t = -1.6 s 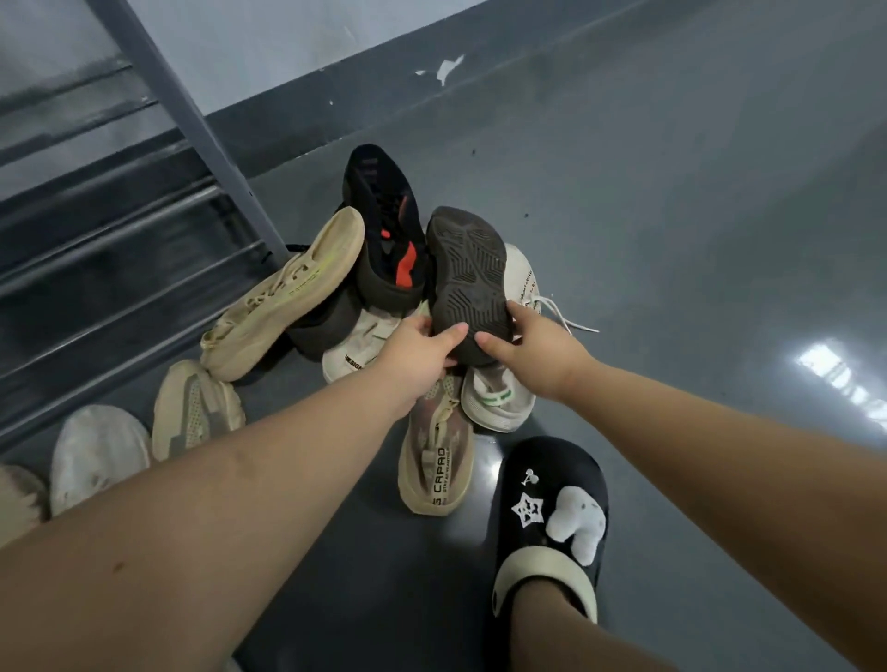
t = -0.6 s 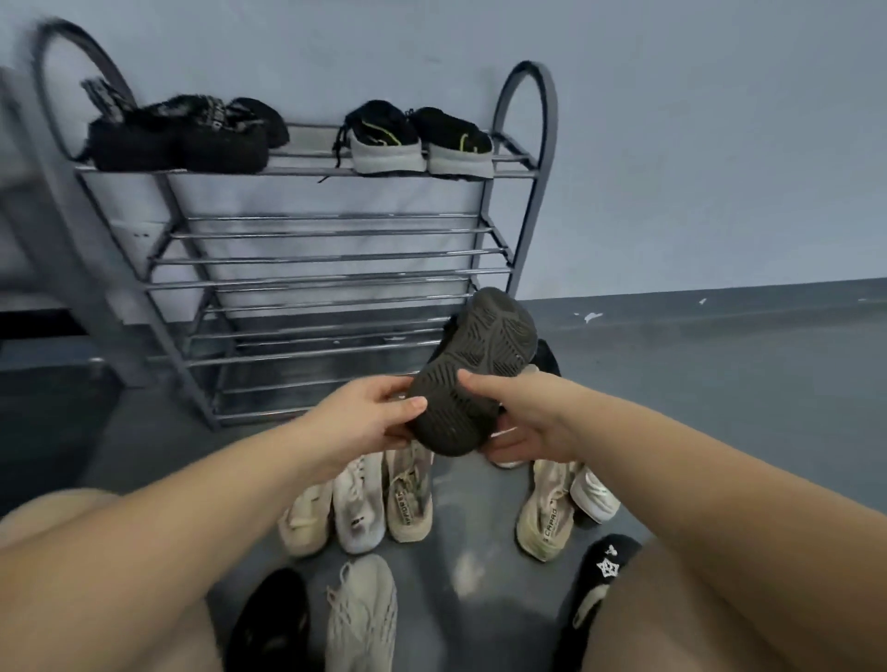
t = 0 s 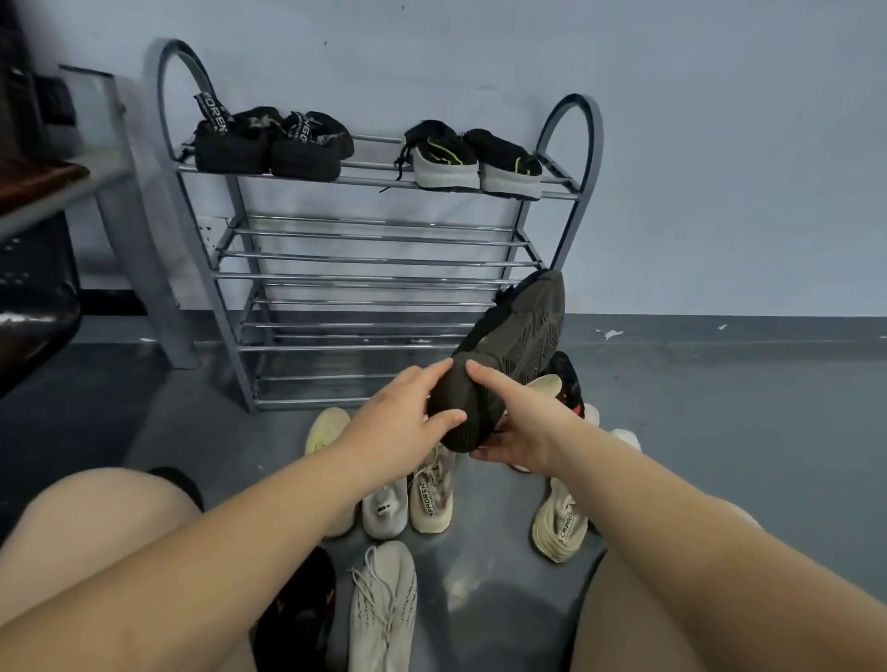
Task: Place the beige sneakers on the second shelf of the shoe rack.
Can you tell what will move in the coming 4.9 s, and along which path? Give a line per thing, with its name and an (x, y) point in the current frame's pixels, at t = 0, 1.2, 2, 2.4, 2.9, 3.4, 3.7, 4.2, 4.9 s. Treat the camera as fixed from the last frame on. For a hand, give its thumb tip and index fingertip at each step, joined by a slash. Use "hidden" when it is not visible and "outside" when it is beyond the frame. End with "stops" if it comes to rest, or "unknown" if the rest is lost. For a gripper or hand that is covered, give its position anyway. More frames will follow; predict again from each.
black and red sneaker: (502, 358) (478, 354) (428, 428) (462, 525) (466, 614) (466, 628) (468, 632) (468, 641) (468, 641)
left hand: (464, 403)/(455, 344) (445, 365)/(453, 396) (422, 448)/(412, 468) (459, 550)/(452, 565) (460, 635)/(454, 654) (458, 609)/(446, 587) (478, 618)/(463, 560) (486, 607)/(475, 545) (512, 548)/(505, 509)
right hand: (461, 370)/(457, 395) (460, 364)/(449, 355) (430, 458)/(422, 442) (475, 560)/(470, 553) (481, 629)/(477, 632) (496, 599)/(511, 592) (484, 604)/(503, 556) (530, 606)/(550, 562) (577, 553)/(590, 534)

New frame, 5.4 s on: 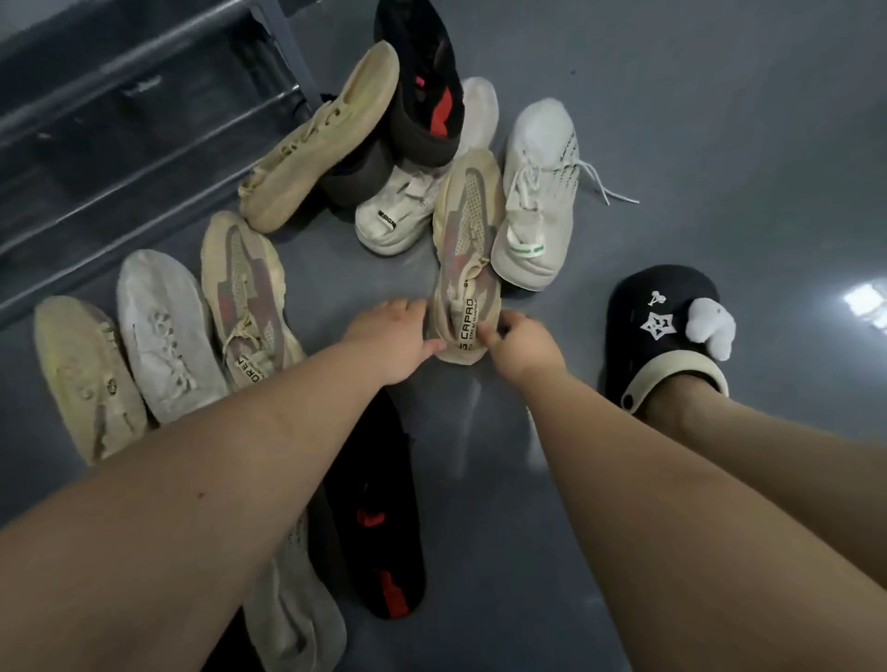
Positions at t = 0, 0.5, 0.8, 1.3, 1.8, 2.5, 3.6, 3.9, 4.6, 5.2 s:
beige sneaker with mauve panels: (466, 256) (450, 280) (363, 344) (229, 430) (283, 391) (342, 310) (334, 323) (312, 356) outside outside
beige sneaker with mauve panels: (247, 298) (247, 298) (247, 298) (247, 298) (247, 298) (247, 298) (245, 311) (226, 370) outside outside
left hand: (445, 336)/(418, 296) (449, 339)/(415, 302) (331, 435)/(333, 385) (191, 562)/(205, 495) (242, 491)/(237, 446) (283, 375)/(230, 366) (287, 380)/(226, 338) (235, 427)/(196, 384) outside unknown
right hand: (479, 319)/(489, 322) (448, 324)/(465, 343) (350, 408)/(373, 422) (210, 528)/(238, 510) (271, 472)/(284, 469) (342, 369)/(373, 345) (329, 381)/(363, 363) (308, 406)/(338, 390) outside unknown

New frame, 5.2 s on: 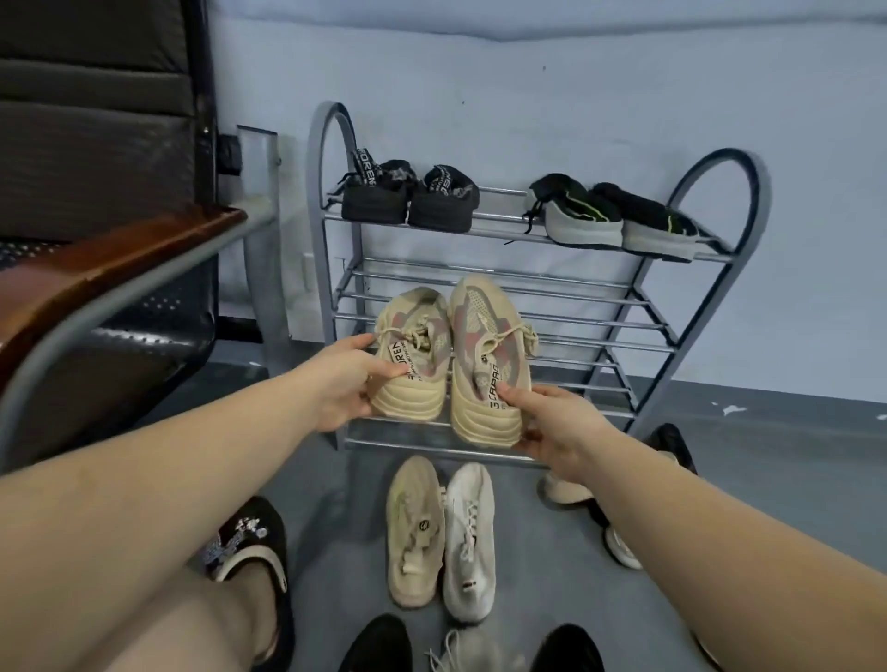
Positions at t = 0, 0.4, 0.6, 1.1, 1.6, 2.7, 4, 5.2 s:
beige sneaker with mauve panels: (488, 360) (463, 299) (454, 295) (446, 290) (458, 294) (445, 289) (434, 289) (434, 289)
beige sneaker with mauve panels: (412, 353) (394, 292) (382, 289) (378, 283) (373, 285) (376, 280) hidden hidden
beige knit sneaker with yellow stripe: (565, 488) (565, 488) (565, 488) (565, 488) (565, 488) (565, 488) (565, 488) (612, 477)
left hand: (409, 372)/(391, 335) (391, 308)/(366, 290) (379, 302)/(370, 289) (373, 289)/(365, 285) (382, 287)/(371, 287) (390, 300)/(357, 271) (602, 533)/(593, 487) (575, 472)/(562, 474)
right hand: (490, 388)/(494, 390) (457, 309)/(462, 316) (445, 304)/(448, 312) (434, 298)/(443, 306) (445, 296)/(454, 303) (419, 319)/(459, 294) (664, 554)/(691, 518) (621, 487)/(647, 476)

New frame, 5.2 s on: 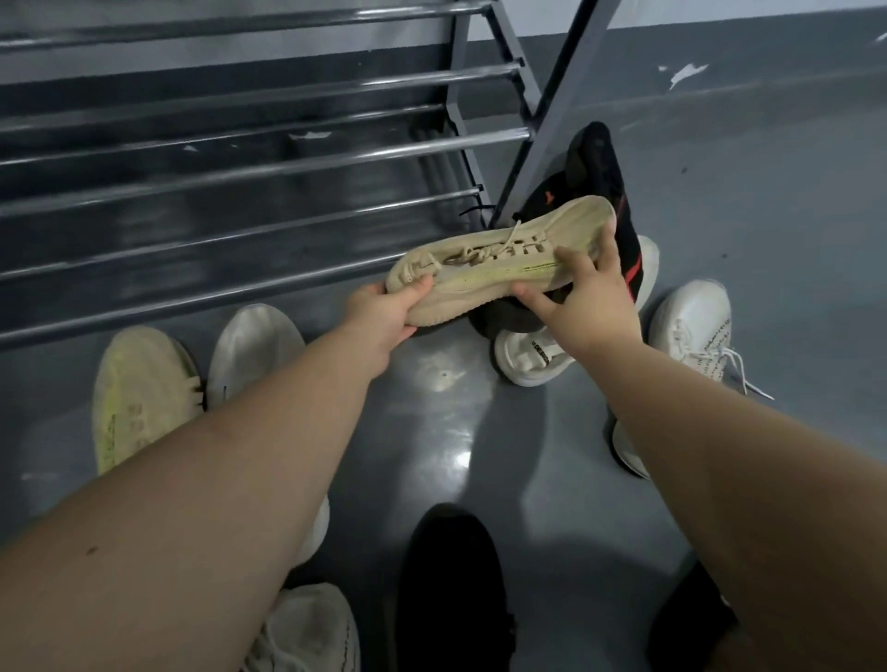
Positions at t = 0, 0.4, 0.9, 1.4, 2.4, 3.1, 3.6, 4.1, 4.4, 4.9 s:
beige knit sneaker with yellow stripe: (499, 260) (466, 293) (434, 470) (239, 588) (261, 428) (281, 473) (323, 624) hidden hidden outside
beige knit sneaker with yellow stripe: (144, 395) (144, 395) (144, 395) (144, 395) (155, 457) (124, 524) outside hidden hidden hidden
left hand: (432, 277)/(414, 281) (426, 332)/(425, 326) (377, 606)/(384, 561) outside (169, 541)/(150, 524) (138, 614)/(166, 578) outside unknown
right hand: (513, 283)/(556, 245) (454, 324)/(515, 264) (418, 515)/(453, 477) outside/(252, 575) (226, 520)/(270, 465) (250, 583)/(285, 515) outside unknown

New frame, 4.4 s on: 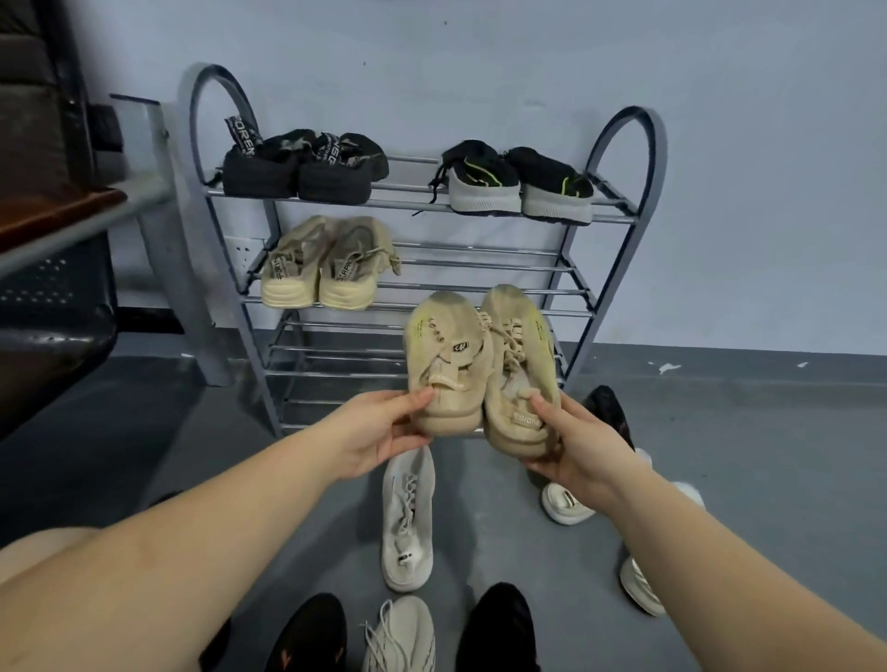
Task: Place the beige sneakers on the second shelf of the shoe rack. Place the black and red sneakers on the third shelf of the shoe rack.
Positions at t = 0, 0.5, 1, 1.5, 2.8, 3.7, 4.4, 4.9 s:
beige knit sneaker with yellow stripe: (521, 370) (521, 326) (524, 316) (520, 301) (518, 275) stops
beige knit sneaker with yellow stripe: (448, 363) (455, 312) (461, 305) (463, 293) (466, 273) stops
left hand: (433, 392)/(440, 398) (444, 330)/(449, 338) (460, 319)/(443, 325) (476, 334)/(437, 302) (473, 315)/(432, 284) (511, 495)/(499, 430) (557, 496)/(546, 454) (602, 464)/(589, 433)
right hand: (527, 394)/(517, 383) (525, 338)/(520, 342) (535, 320)/(546, 335) (514, 339)/(550, 326) (517, 311)/(551, 295) (573, 513)/(588, 450) (615, 504)/(636, 473) (625, 470)/(650, 463)

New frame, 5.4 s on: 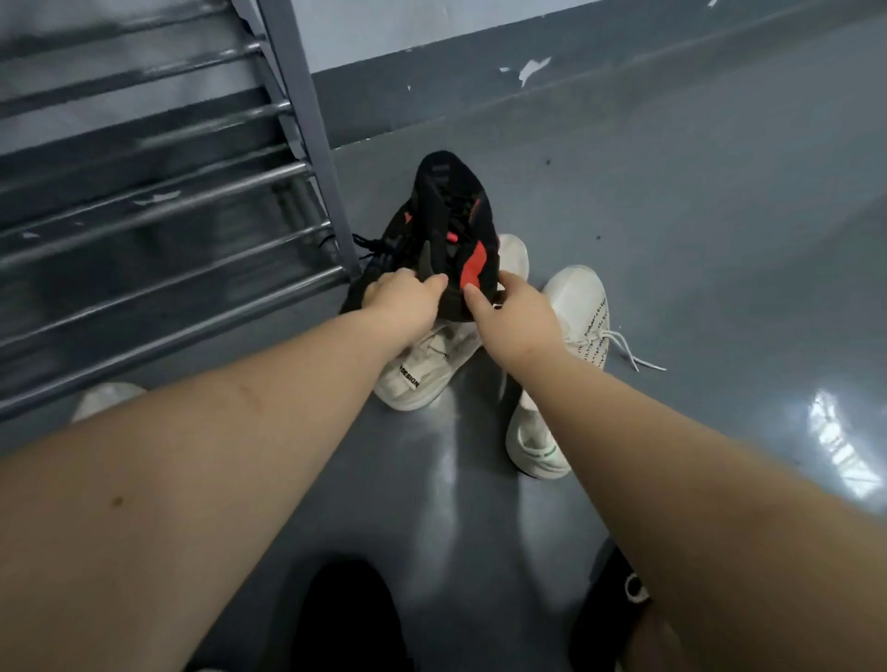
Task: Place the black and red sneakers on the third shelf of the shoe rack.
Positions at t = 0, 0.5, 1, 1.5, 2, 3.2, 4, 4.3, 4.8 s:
black and red sneaker: (346, 619) (346, 619) (346, 619) (346, 619) (346, 619) (380, 617) (206, 567) (99, 546) outside
black and red sneaker: (455, 236) (379, 372) outside outside outside outside outside outside outside
left hand: (440, 270)/(419, 281) (325, 405)/(339, 428) outside outside outside outside outside unknown
right hand: (468, 281)/(483, 278) (398, 387)/(454, 390) outside outside outside outside outside outside unknown

